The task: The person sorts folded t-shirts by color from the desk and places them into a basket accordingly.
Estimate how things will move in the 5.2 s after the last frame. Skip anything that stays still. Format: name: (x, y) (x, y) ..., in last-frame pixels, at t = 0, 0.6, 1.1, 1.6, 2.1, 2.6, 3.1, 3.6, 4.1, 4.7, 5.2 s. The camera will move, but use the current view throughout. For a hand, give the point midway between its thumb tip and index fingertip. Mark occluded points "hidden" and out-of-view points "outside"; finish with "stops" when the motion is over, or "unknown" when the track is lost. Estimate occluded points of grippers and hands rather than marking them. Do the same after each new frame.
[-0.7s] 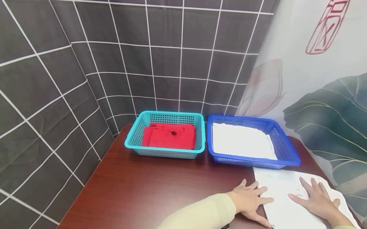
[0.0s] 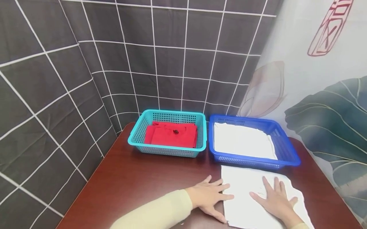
folded white t-shirt: (262, 197) (221, 191) (205, 187) (205, 187) (205, 187) (205, 187) (206, 187) (206, 187) (211, 187) (221, 186) (230, 170)
left hand: (234, 211) (192, 203) (178, 197) (180, 187) (178, 174) (180, 172) (187, 178) (186, 179) (189, 176) (198, 173) (204, 161)
right hand: (262, 186) (219, 180) (204, 175) (208, 174) (241, 172) (238, 173) (228, 179) (227, 182) (233, 180) (245, 176) (258, 165)

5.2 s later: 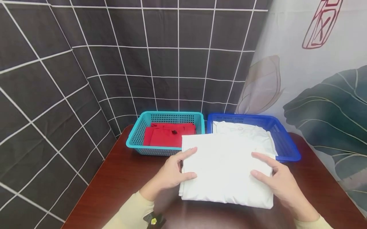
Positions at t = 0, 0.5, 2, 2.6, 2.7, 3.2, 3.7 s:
folded white t-shirt: (226, 169) (232, 153) (248, 130) (246, 132) (246, 132) (246, 132) (246, 136)
left hand: (200, 161) (209, 144) (230, 124) stops
right hand: (255, 163) (261, 149) (273, 122) (269, 124) (269, 124) (266, 125) (267, 127)

